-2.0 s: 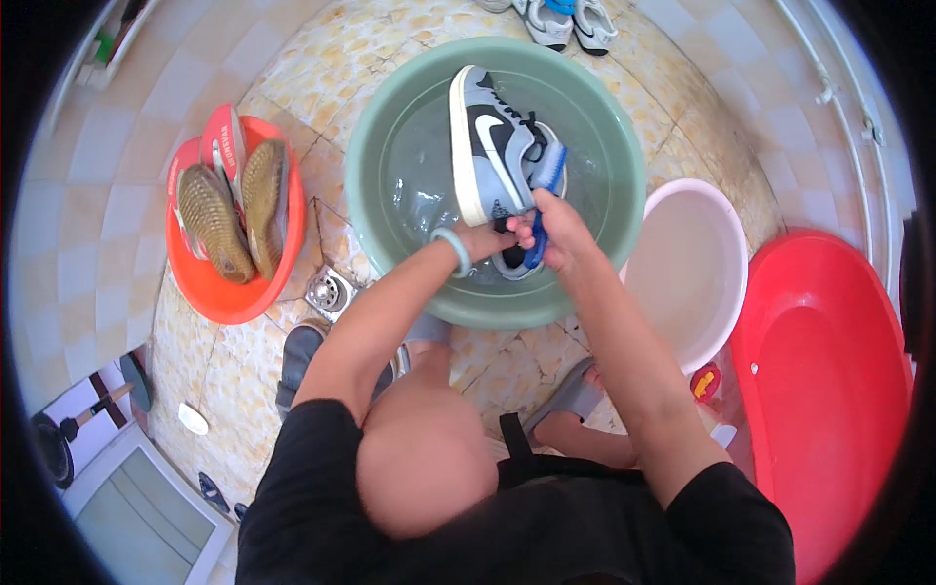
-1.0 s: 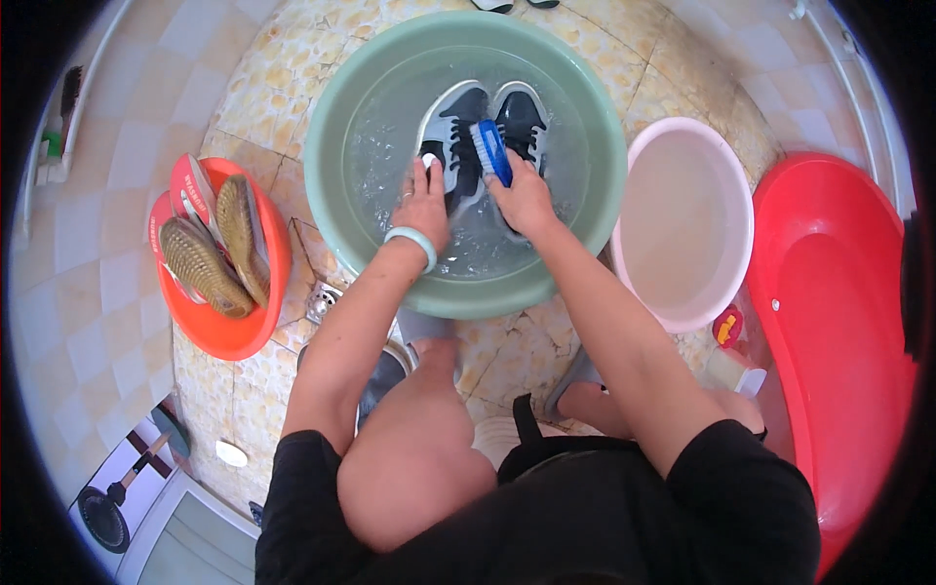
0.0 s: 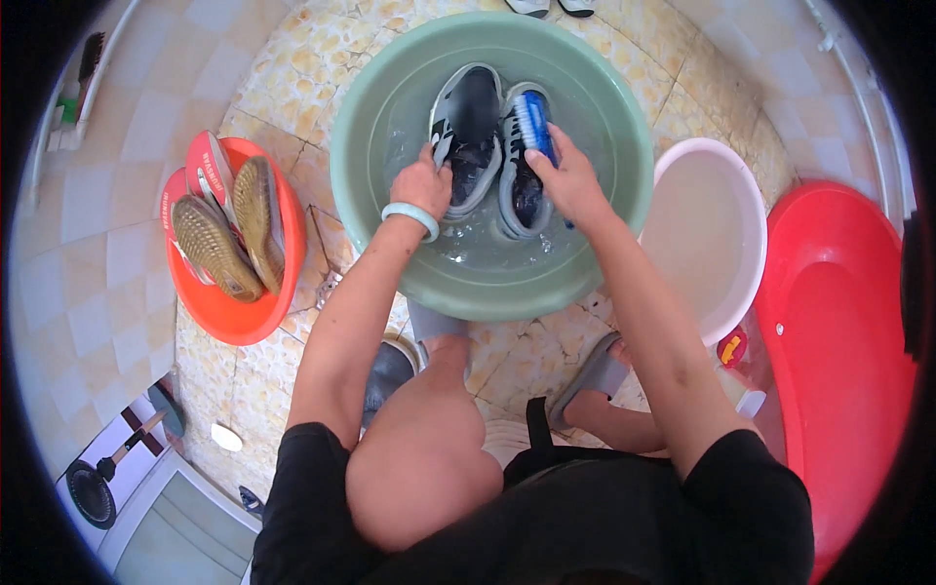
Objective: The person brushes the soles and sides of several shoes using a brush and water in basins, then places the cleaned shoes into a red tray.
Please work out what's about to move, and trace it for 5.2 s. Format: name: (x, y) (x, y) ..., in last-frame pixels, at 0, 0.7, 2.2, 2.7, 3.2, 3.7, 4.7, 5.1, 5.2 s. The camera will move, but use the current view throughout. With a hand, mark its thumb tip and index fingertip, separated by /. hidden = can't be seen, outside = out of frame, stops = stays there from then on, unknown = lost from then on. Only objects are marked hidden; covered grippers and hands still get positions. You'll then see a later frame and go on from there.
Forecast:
blue scrub brush: (537, 135) (480, 195) (513, 125) (456, 134) (454, 156) (457, 158) (481, 122) (460, 162) (488, 144)
grey and black Nike sneaker: (467, 137) (460, 150) (441, 125) (442, 147) (458, 143) (461, 147) (456, 165) (446, 190) (450, 187)
grey and black Nike sneaker: (525, 164) (526, 190) stops
left hand: (445, 166)/(427, 146) (454, 169)/(431, 164) (415, 142)/(421, 139) (427, 146)/(433, 147) (432, 157)/(441, 149) (429, 163)/(436, 154) (452, 168)/(459, 162) (484, 205)/(482, 205) (488, 211)/(482, 211)
right hand: (528, 154)/(549, 128) (490, 202)/(491, 206) (510, 137)/(509, 135) (469, 156)/(461, 141) (473, 176)/(459, 161) (486, 188)/(471, 164) (500, 137)/(488, 124) (487, 176)/(469, 165) (510, 157)/(500, 146)

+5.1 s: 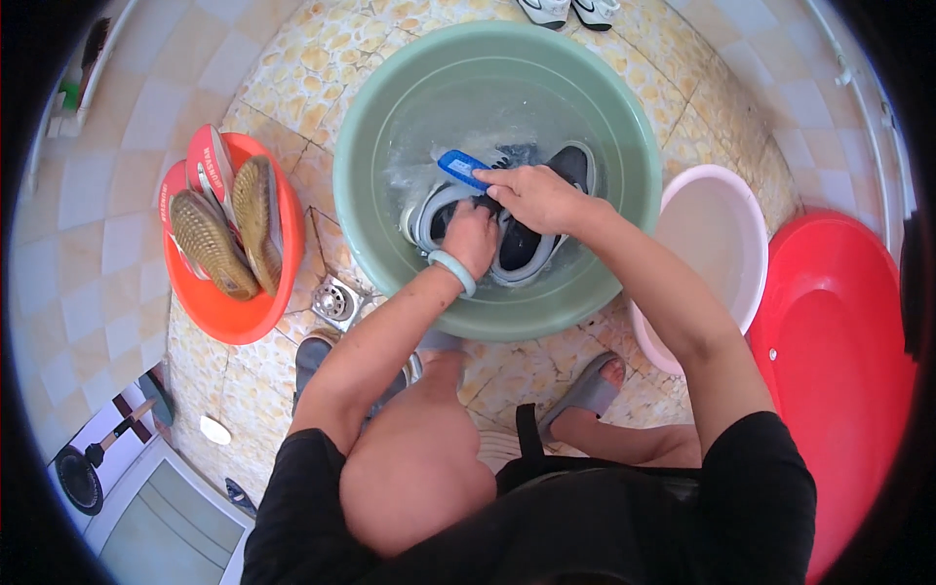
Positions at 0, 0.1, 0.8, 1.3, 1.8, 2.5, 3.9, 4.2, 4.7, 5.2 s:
blue scrub brush: (471, 173) (500, 156) (514, 130) (488, 104) (500, 108) (495, 122) (486, 235) (508, 233) (517, 224) (527, 216)
grey and black Nike sneaker: (453, 199) (458, 196) (467, 183) (455, 172) (463, 174) (460, 169) (460, 153) (451, 131) (449, 154) (437, 134)
left hand: (491, 218)/(489, 217) (494, 224)/(489, 222) (431, 152)/(445, 151) (417, 153)/(431, 148) (433, 146)/(458, 143) (408, 141)/(415, 139) (452, 163)/(446, 135) (435, 148)/(434, 114) (427, 155)/(434, 134) (424, 148)/(411, 99)
right hand: (497, 190)/(479, 176) (521, 171)/(512, 158) (527, 157)/(522, 135) (498, 123)/(495, 104) (509, 129)/(505, 108) (494, 158)/(498, 128) (496, 249)/(477, 231) (507, 206)/(505, 231) (519, 216)/(503, 202) (541, 204)/(514, 206)

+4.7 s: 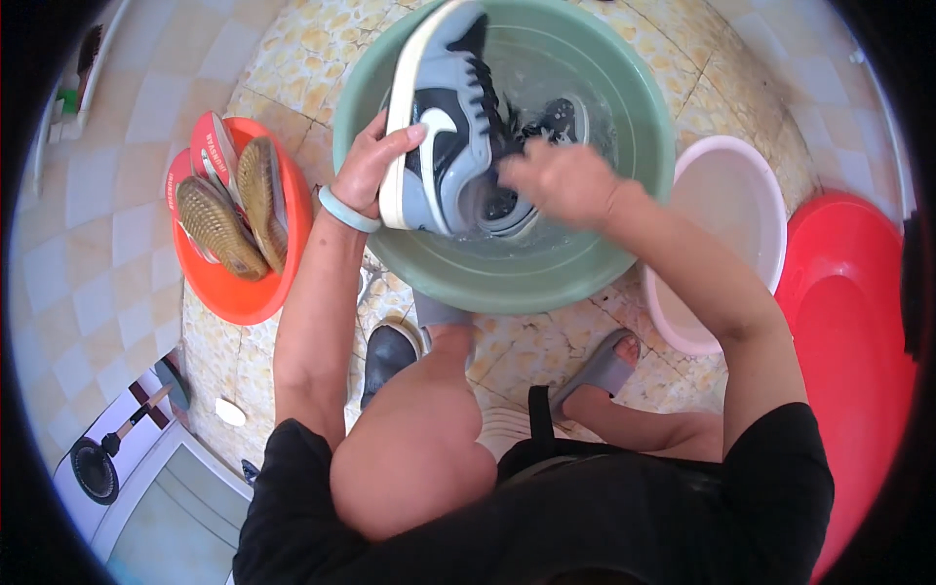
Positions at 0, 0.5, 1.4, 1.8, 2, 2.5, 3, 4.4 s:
blue scrub brush: (520, 194) (530, 185) (521, 102) (431, 118) (454, 144) (490, 118) (495, 169) (505, 215)
grey and black Nike sneaker: (448, 124) (433, 104) (381, 107) (376, 109) (386, 109) (388, 93) (394, 99) (421, 103)
left hand: (423, 126)/(433, 105) (419, 119)/(405, 71) (385, 120)/(375, 104) (394, 117)/(383, 106) (397, 120)/(383, 108) (410, 126)/(346, 106) (386, 112)/(378, 97) (391, 149)/(412, 114)
right hand: (525, 186)/(508, 172) (545, 173)/(517, 175) (542, 130)/(530, 106) (455, 162)/(450, 126) (475, 185)/(472, 144) (508, 142)/(503, 117) (526, 185)/(508, 154) (494, 211)/(457, 201)

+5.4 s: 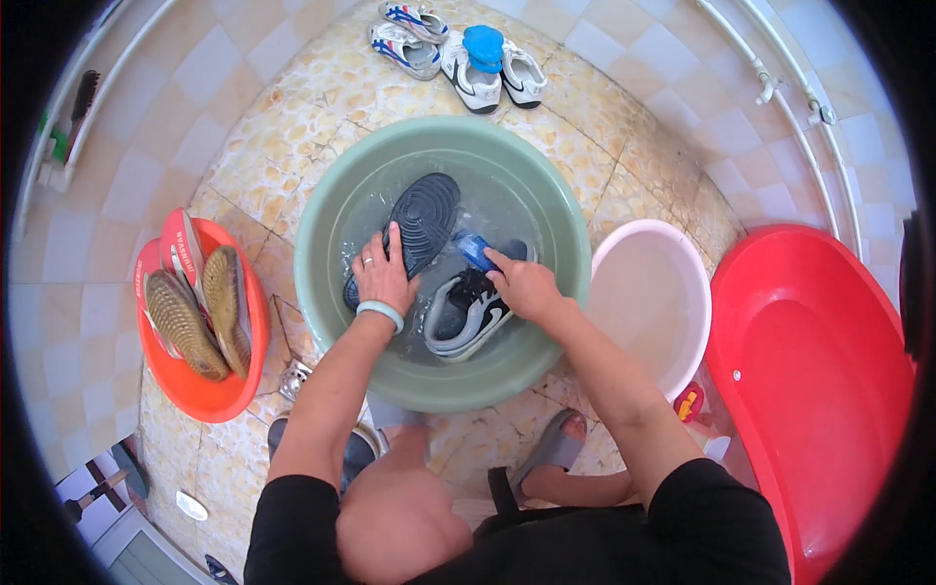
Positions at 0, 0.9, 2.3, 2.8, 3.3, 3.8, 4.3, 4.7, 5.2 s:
blue scrub brush: (480, 254) (498, 263) (431, 341) (414, 292) (434, 335) (521, 347) (579, 328) (541, 317) (550, 325)
grey and black Nike sneaker: (409, 234) (416, 212) (402, 267) (363, 251) (362, 254) (369, 242) (476, 218) (491, 221) (493, 263)
left hand: (415, 276)/(389, 220) (417, 258)/(392, 196) (388, 274)/(394, 243) (318, 266)/(347, 239) (307, 272)/(342, 242) (293, 248)/(340, 212) (465, 264)/(427, 140) (468, 264)/(460, 183) (460, 263)/(482, 251)
right hand: (494, 275)/(491, 252) (506, 288)/(506, 262) (440, 350)/(420, 333) (446, 314)/(424, 281) (481, 357)/(452, 324) (564, 370)/(538, 342) (606, 372)/(595, 330) (535, 330)/(527, 282) (552, 342)/(550, 312)

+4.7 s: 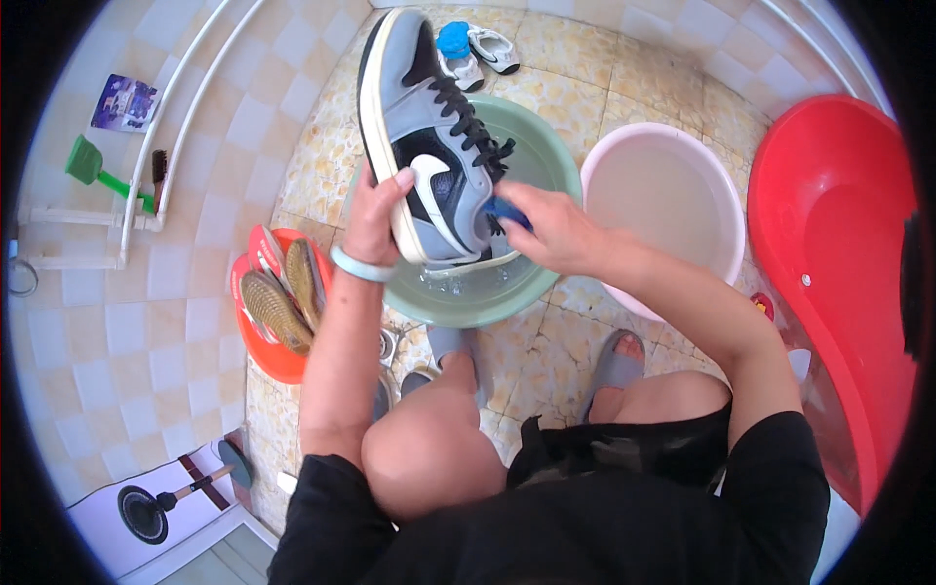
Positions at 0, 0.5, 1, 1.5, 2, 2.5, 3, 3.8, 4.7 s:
blue scrub brush: (509, 214) (530, 225) (556, 227) (579, 230) (715, 198) (675, 229) (666, 229) (665, 229) (644, 229)
grey and black Nike sneaker: (431, 151) (472, 189) (485, 205) (483, 185) (637, 198) (631, 209) (625, 201) (637, 209) (621, 192)
left hand: (413, 177)/(412, 137) (441, 193)/(466, 184) (464, 203)/(482, 195) (472, 194)/(447, 157) (644, 218)/(622, 169) (629, 247)/(630, 199) (621, 240)/(621, 188) (636, 232)/(603, 195) (615, 216)/(614, 216)
right hand: (508, 226)/(485, 188) (532, 236)/(532, 215) (514, 201)/(518, 205) (619, 251)/(601, 235) (722, 229)/(718, 217) (670, 258)/(682, 239) (669, 263)/(670, 261) (662, 240)/(655, 241) (645, 248)/(636, 259)

